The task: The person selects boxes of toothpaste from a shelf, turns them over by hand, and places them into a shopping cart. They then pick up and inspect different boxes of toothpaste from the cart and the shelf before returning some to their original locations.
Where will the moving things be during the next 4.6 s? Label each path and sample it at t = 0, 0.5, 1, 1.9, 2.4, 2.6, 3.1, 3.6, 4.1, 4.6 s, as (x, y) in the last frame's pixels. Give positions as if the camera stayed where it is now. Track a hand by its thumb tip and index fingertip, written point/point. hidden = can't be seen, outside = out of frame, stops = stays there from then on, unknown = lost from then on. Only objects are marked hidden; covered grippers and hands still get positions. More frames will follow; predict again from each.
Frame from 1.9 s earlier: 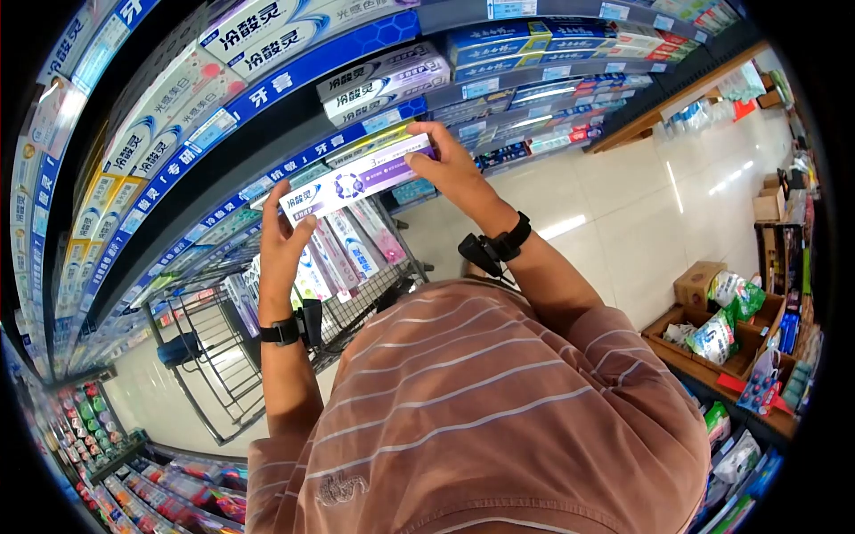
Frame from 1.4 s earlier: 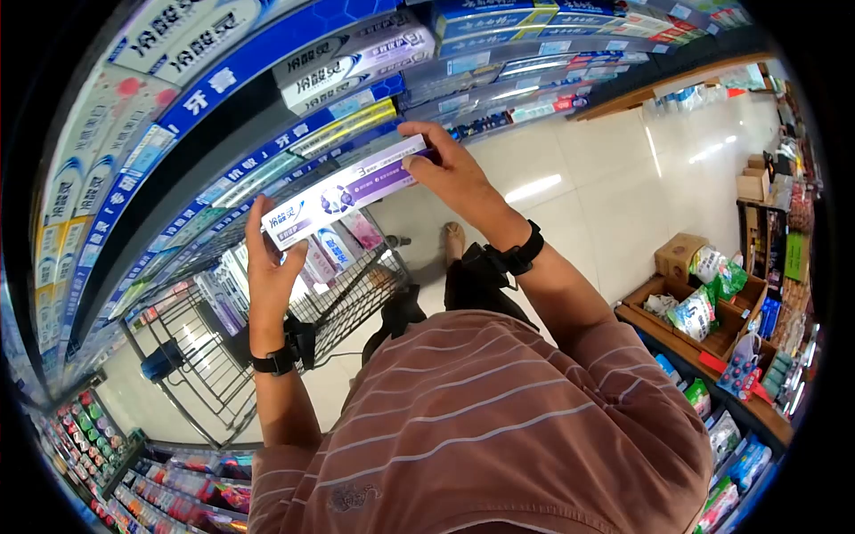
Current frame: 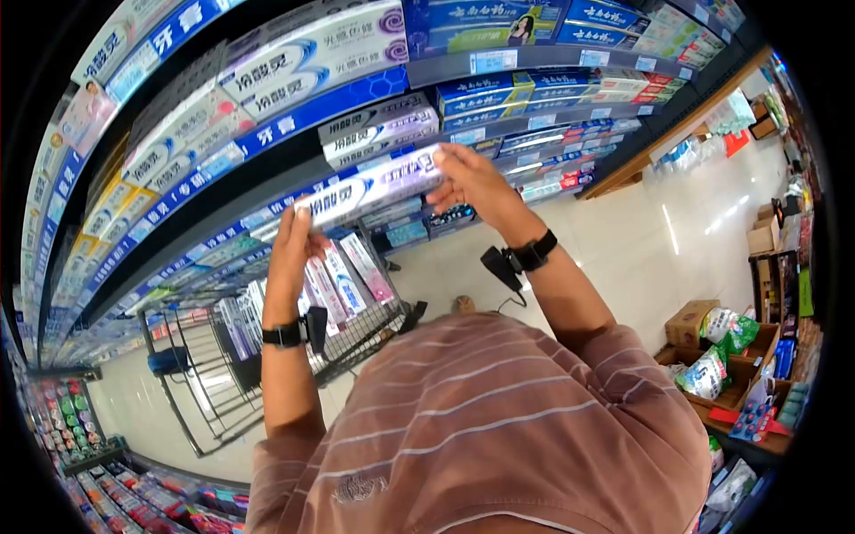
white and purple toothpaste box: (370, 187) (384, 193) (377, 208) (367, 138) (361, 128) (364, 124) (370, 119) stops
left hand: (305, 214)/(313, 205) (337, 228)/(329, 211) (337, 244)/(317, 226) (318, 162)/(306, 145) (317, 147)/(307, 137) (320, 145)/(308, 134) (326, 135)/(319, 135) (326, 134)/(319, 136) (251, 241)/(243, 234) (244, 350)/(239, 355)
right hand: (440, 155)/(432, 154) (442, 150)/(435, 163) (434, 169)/(427, 172) (425, 137)/(425, 110) (415, 124)/(423, 99) (421, 146)/(419, 119) (422, 154)/(418, 128) (425, 153)/(419, 130) (408, 208)/(400, 192) (348, 263)/(344, 254)

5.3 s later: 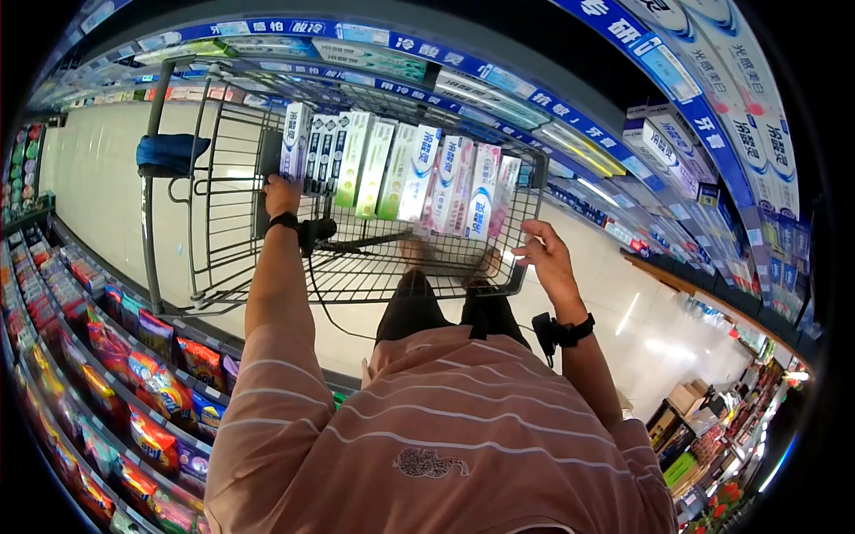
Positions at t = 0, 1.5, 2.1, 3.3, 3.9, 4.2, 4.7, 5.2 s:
white and purple toothpaste box: (294, 142) (669, 258) (673, 252) (679, 249) (682, 254) (687, 260) (688, 266) (680, 246)
left hand: (300, 181)/(275, 180) (675, 255)/(662, 240) (678, 237)/(660, 227) (680, 244)/(674, 208) (692, 253)/(687, 222) (700, 289)/(688, 218) (702, 287)/(698, 215) (711, 273)/(710, 215)
right hand: (529, 238)/(523, 225) (703, 276)/(684, 262) (702, 274)/(680, 267) (700, 278)/(696, 252) (700, 281)/(699, 247) (703, 278)/(705, 249) (707, 283)/(704, 252) (656, 280)/(655, 254)

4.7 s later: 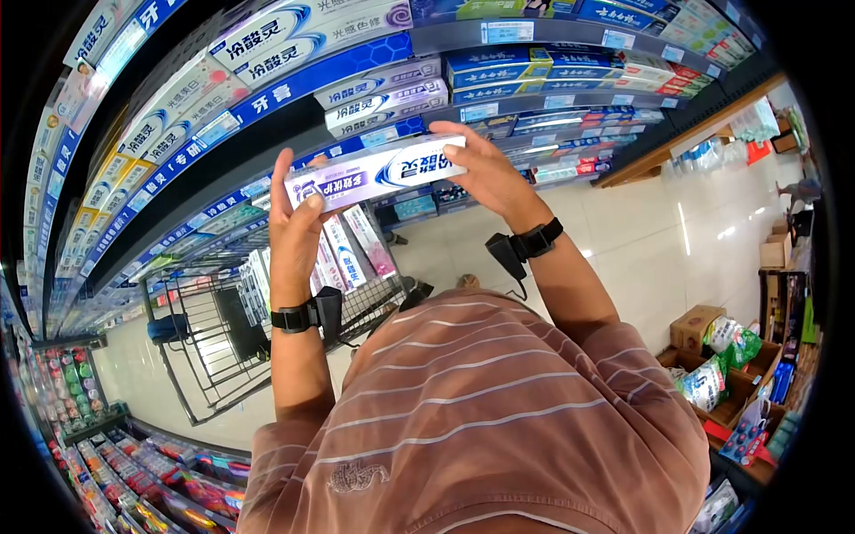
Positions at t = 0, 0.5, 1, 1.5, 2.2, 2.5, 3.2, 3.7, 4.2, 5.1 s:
white and purple toothpaste box: (375, 171) (362, 167) (416, 158) (406, 138) (381, 100) (380, 96) stops
left hand: (313, 191)/(294, 153) (341, 161)/(311, 133) (404, 202)/(385, 165) (374, 184)/(349, 149) (330, 126)/(310, 110) (338, 119)/(320, 106) (351, 111)/(336, 99) (321, 135)/(294, 123) (297, 290)/(297, 290) (358, 274)/(348, 266)
right hand: (448, 146)/(432, 127) (413, 204)/(406, 185) (406, 203)/(393, 195) (421, 131)/(400, 134) (411, 99)/(400, 108) (421, 94)/(412, 101) (434, 103)/(422, 109) (438, 137)/(429, 142) (425, 205)/(418, 213) (403, 264)/(401, 267)

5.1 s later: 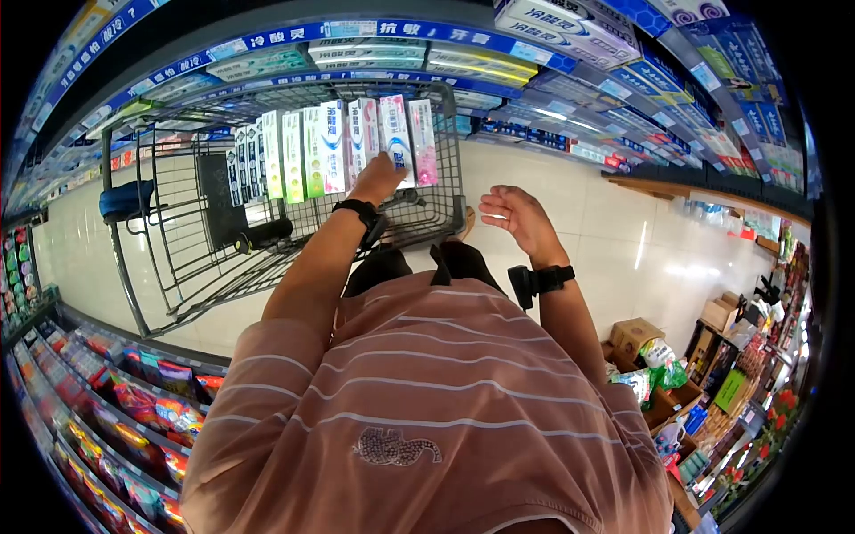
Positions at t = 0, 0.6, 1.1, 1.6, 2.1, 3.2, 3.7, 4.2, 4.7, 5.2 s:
white and pink toothpaste box: (363, 133) (363, 133) (363, 133) (363, 133) (366, 139) (407, 139) (364, 141) (351, 120) (349, 123) (344, 111)
left hand: (399, 175)/(384, 162) (372, 175)/(354, 173) (377, 177)/(363, 180) (380, 180)/(365, 183) (379, 182)/(359, 174) (335, 158)/(339, 154) (285, 116)/(302, 105) (248, 123)/(285, 118) (244, 120)/(287, 123) (242, 113)/(282, 121)
right hand: (504, 191)/(493, 191) (464, 213)/(466, 219) (458, 202)/(461, 188) (415, 118)/(427, 88) (373, 90)/(392, 59) (418, 153)/(409, 143) (440, 131)/(403, 130) (450, 105)/(427, 107) (449, 94)/(418, 113) (441, 85)/(405, 111)

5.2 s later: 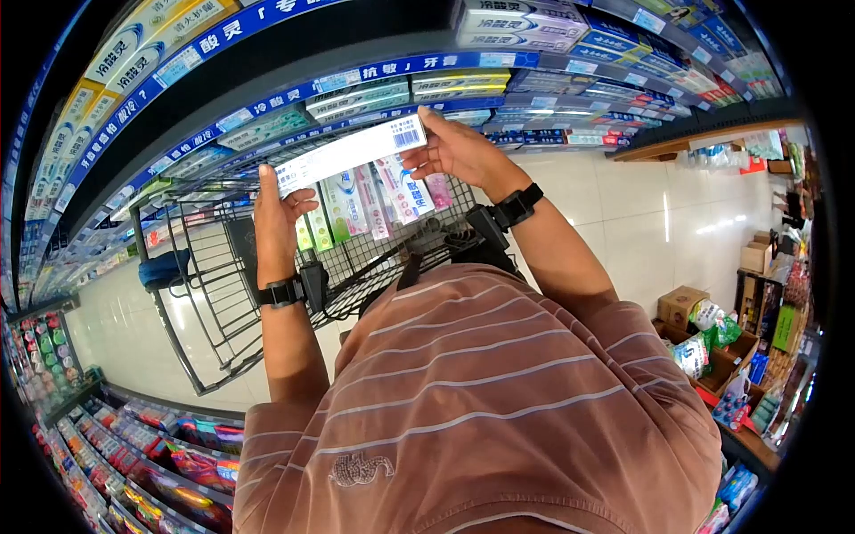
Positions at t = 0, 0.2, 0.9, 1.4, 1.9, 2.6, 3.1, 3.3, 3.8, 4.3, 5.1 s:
white and pink toothpaste box: (350, 152) (341, 149) (335, 162) (330, 163) (329, 160) (340, 154) (327, 175) (322, 181) (320, 184) (308, 173) (327, 160)
left hand: (265, 167)/(299, 170) (264, 166)/(296, 177) (254, 170)/(289, 177) (255, 171)/(286, 177) (255, 173)/(282, 177) (260, 180)/(282, 179) (247, 205)/(272, 201) (245, 214)/(270, 209) (245, 213)/(269, 207) (246, 195)/(267, 179) (257, 159)/(293, 159)
right hand: (423, 109)/(401, 138) (412, 113)/(397, 133) (404, 113)/(396, 139) (409, 115)/(392, 141) (406, 118)/(394, 133) (412, 104)/(416, 88) (385, 114)/(369, 80) (381, 115)/(365, 81) (384, 111)/(361, 76) (390, 120)/(381, 140) (431, 107)/(415, 141)

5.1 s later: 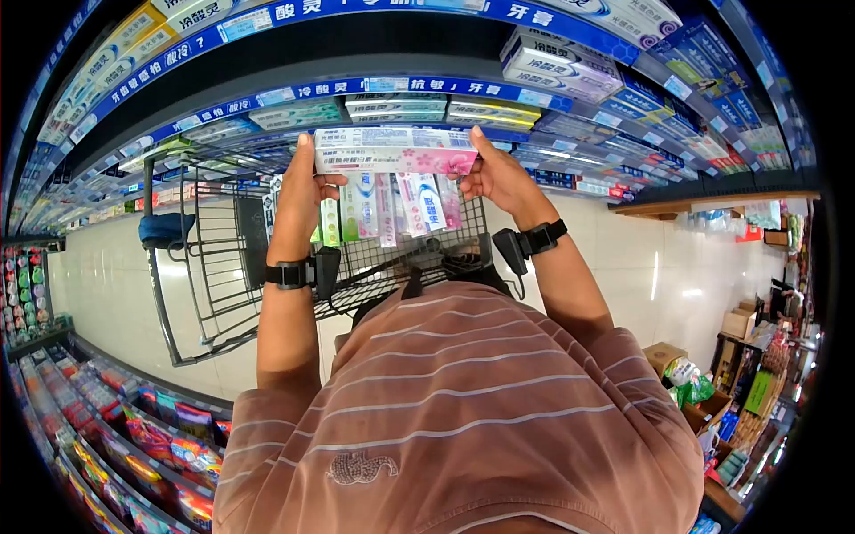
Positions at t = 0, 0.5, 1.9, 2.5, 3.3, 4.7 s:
white and pink toothpaste box: (395, 151) (409, 141) (416, 115) (425, 117) (431, 109) (432, 106)
left hand: (304, 137)/(336, 147) (323, 125)/(348, 129) (337, 116)/(335, 103) (353, 142)/(348, 103) (340, 143)/(335, 120) (349, 92)/(350, 102)
right hand: (477, 129)/(454, 157) (491, 132)/(472, 149) (491, 125)/(487, 103) (492, 133)/(491, 101) (510, 132)/(515, 106) (511, 101)/(499, 110)

